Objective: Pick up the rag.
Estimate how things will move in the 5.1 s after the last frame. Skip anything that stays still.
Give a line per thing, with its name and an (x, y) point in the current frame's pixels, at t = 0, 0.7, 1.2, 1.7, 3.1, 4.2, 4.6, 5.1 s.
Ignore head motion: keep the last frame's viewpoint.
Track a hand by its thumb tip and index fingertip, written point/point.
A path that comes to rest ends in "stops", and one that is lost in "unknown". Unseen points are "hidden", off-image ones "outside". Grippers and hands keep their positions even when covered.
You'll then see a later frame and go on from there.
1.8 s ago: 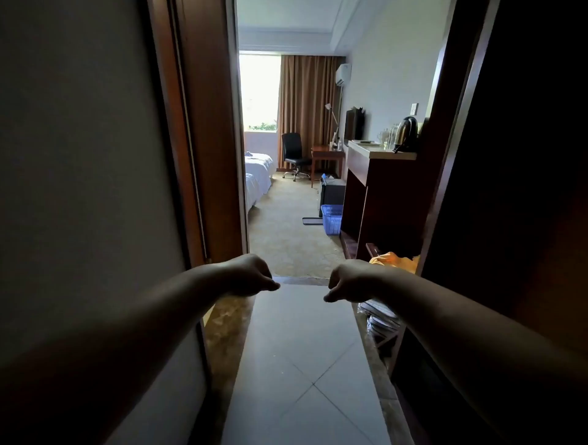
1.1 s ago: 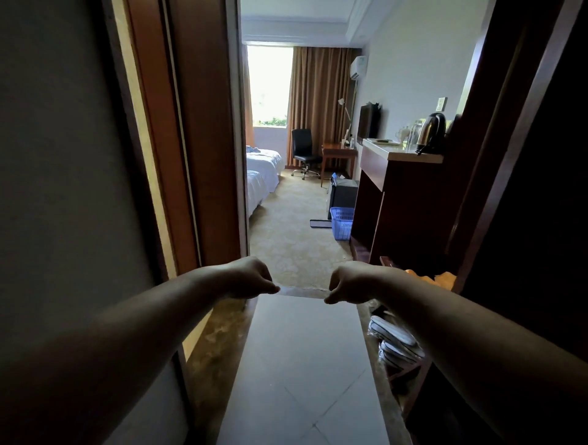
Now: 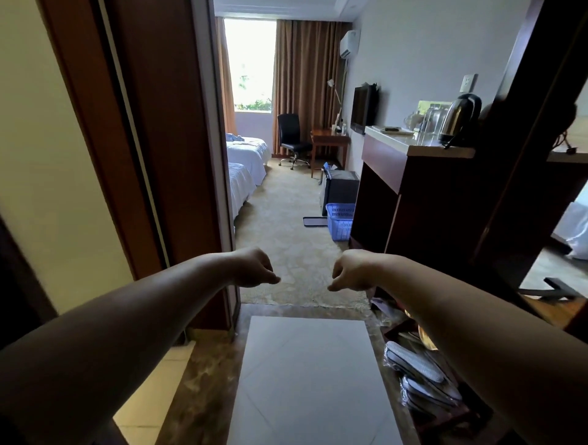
left hand: (280, 278)/(272, 277) (267, 233)/(260, 236) (297, 206)/(291, 209) (288, 189)/(284, 192) (300, 160)/(297, 162) (326, 147)/(325, 149) (348, 137)/(347, 139) (373, 125)/(373, 126)
right hand: (327, 287)/(339, 284) (298, 240)/(307, 240) (321, 207)/(325, 207) (311, 193)/(316, 194) (316, 163)/(320, 165) (337, 147)/(341, 149) (352, 138)/(355, 139) (376, 124)/(379, 125)

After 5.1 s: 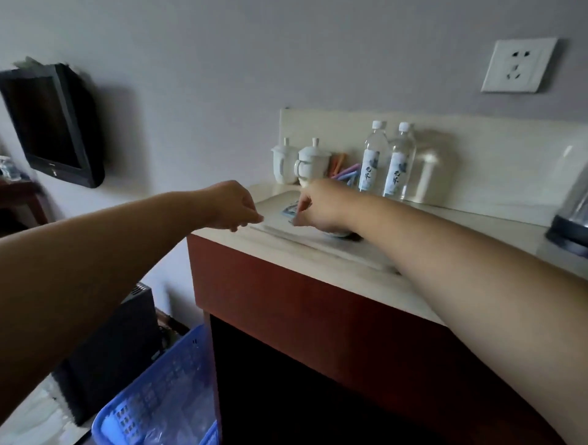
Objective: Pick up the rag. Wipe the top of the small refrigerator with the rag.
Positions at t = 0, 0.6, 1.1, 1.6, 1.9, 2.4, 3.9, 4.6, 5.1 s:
gray-green rag: (298, 215) (326, 214) (313, 199) (221, 173) (131, 220) outside outside outside outside
left hand: (262, 218)/(254, 220) (317, 214)/(309, 214) (298, 206)/(295, 202) (193, 164)/(195, 168) (98, 211)/(87, 218) outside outside outside outside
right hand: (289, 220)/(299, 220) (335, 230)/(346, 221) (339, 199)/(335, 194) (246, 174)/(250, 179) (162, 216)/(160, 216) outside outside outside outside

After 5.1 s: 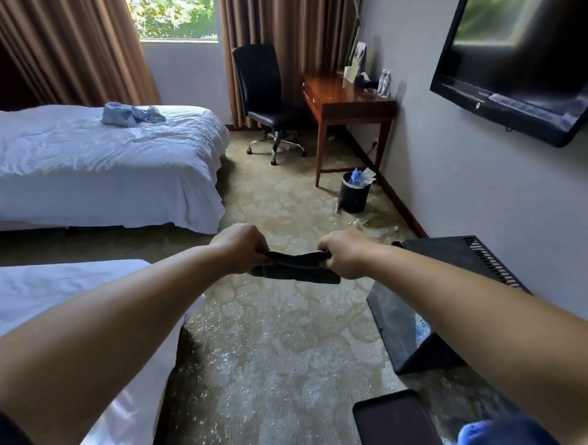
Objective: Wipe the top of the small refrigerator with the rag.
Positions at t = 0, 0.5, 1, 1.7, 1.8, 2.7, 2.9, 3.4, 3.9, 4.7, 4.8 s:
gray-green rag: (296, 267) (350, 199) (409, 191) (426, 181) (424, 184) (403, 257) (416, 252) (430, 250) (459, 243) (436, 247) (443, 246)
left hand: (272, 260)/(269, 260) (331, 190)/(331, 194) (393, 179)/(393, 182) (416, 170)/(416, 171) (415, 174)/(414, 175) (396, 249)/(396, 250) (406, 243)/(408, 243) (419, 246)/(434, 247) (449, 240)/(458, 241) (426, 241)/(438, 245) (433, 240)/(446, 244)
right hand: (322, 261)/(320, 262) (374, 196)/(371, 198) (432, 193)/(427, 194) (445, 191)/(444, 193) (443, 195)/(439, 193) (403, 273)/(407, 266) (419, 271)/(420, 263) (433, 262)/(433, 251) (464, 253)/(461, 246) (436, 250)/(440, 245) (443, 251)/(447, 243)

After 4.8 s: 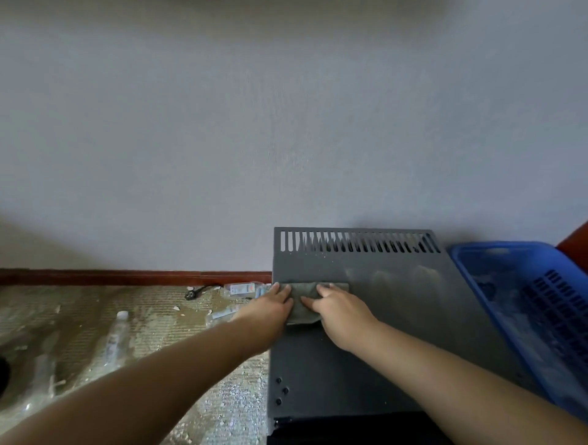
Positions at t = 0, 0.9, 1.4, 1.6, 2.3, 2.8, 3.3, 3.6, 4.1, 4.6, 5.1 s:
gray-green rag: (304, 302) (301, 229) (304, 261) (309, 303) (382, 362) (373, 351) (382, 376) (362, 281) (361, 255) (347, 372) outside
left hand: (278, 314)/(295, 290) (281, 239)/(290, 222) (288, 270)/(294, 257) (293, 319)/(301, 301) (363, 356)/(360, 369) (358, 333)/(357, 335) (366, 384)/(363, 361) (349, 283)/(349, 270) (346, 256)/(349, 247) (326, 379)/(332, 357) outside
right hand: (325, 312)/(299, 289) (320, 237)/(298, 218) (330, 283)/(301, 255) (341, 326)/(307, 295) (413, 355)/(409, 359) (397, 338)/(388, 330) (411, 389)/(397, 375) (381, 282)/(372, 274) (379, 256)/(368, 238) (371, 379)/(358, 362) outside

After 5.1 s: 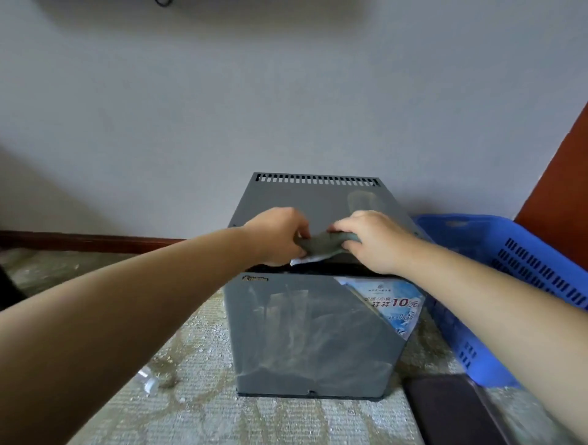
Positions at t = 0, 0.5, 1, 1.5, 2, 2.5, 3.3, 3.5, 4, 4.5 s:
gray-green rag: (322, 245) (256, 224) (303, 235) (210, 238) (326, 233) (361, 210) (351, 175) (352, 182) (373, 189) (377, 201)
left hand: (300, 248)/(309, 241) (243, 220)/(252, 212) (285, 234)/(294, 225) (196, 241)/(203, 235) (313, 230)/(316, 224) (346, 208)/(346, 209) (334, 177)/(338, 175) (338, 182)/(340, 183) (356, 175)/(363, 180) (251, 188)/(248, 185)
right hand: (341, 244)/(325, 232) (265, 223)/(257, 213) (315, 237)/(300, 224) (235, 232)/(219, 226) (346, 232)/(327, 221) (382, 208)/(363, 197) (362, 174)/(351, 171) (367, 179)/(357, 179) (375, 189)/(360, 171) (377, 205)/(388, 192)

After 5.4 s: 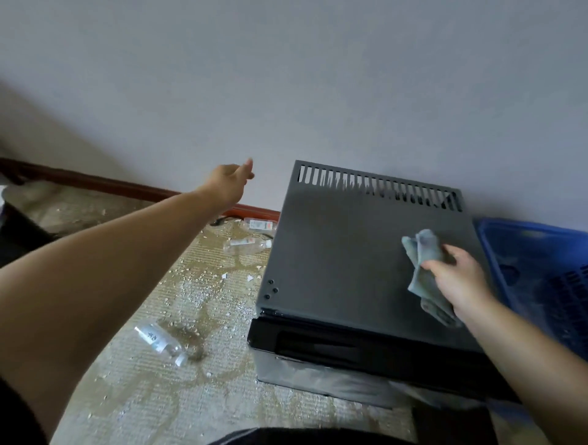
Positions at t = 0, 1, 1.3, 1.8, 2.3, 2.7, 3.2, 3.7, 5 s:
gray-green rag: (429, 274) (480, 218) (437, 187) (321, 166) (303, 169) (441, 193) (328, 204) (337, 203) (262, 254)
left hand: (250, 159)/(254, 177) (356, 232)/(340, 200) (356, 228)/(342, 197) (350, 227)/(340, 201) (350, 228)/(338, 199) (347, 226)/(336, 199) (324, 188)/(307, 168) (325, 195)/(321, 188) (268, 198)/(267, 195)
right hand: (421, 262)/(428, 253) (481, 206)/(478, 202) (430, 200)/(439, 192) (320, 173)/(321, 164) (311, 169)/(302, 156) (455, 204)/(455, 194) (323, 209)/(331, 203) (339, 229)/(345, 206) (260, 284)/(266, 260)

